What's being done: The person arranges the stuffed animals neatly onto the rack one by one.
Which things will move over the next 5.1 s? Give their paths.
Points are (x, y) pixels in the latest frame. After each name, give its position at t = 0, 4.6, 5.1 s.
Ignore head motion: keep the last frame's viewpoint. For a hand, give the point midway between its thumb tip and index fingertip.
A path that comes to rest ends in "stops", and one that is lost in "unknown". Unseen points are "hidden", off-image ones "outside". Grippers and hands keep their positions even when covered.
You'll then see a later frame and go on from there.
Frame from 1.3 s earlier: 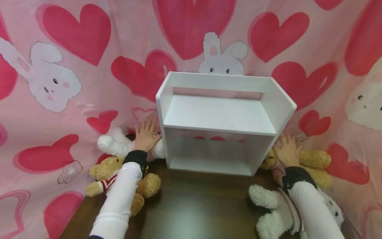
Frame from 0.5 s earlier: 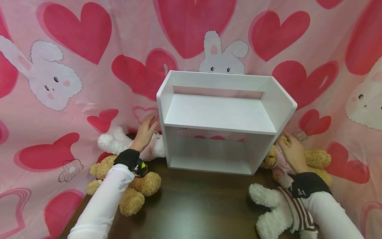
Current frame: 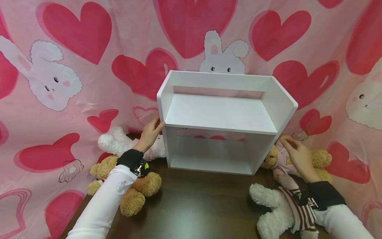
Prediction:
white teddy bear in brown striped sweater: (297, 212) (295, 208) (301, 203)
right hand: (287, 139) (312, 215) unknown

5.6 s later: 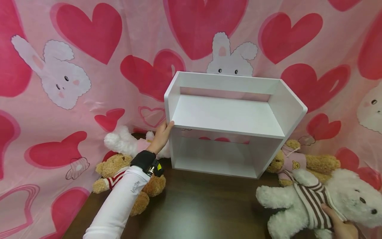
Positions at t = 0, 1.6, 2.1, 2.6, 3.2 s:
white teddy bear in brown striped sweater: (315, 204) hidden hidden (247, 162) (231, 161)

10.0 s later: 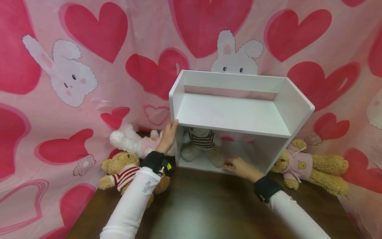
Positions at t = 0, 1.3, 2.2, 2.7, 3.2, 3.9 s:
right hand: (224, 169) (263, 179) (284, 168) (290, 163) stops

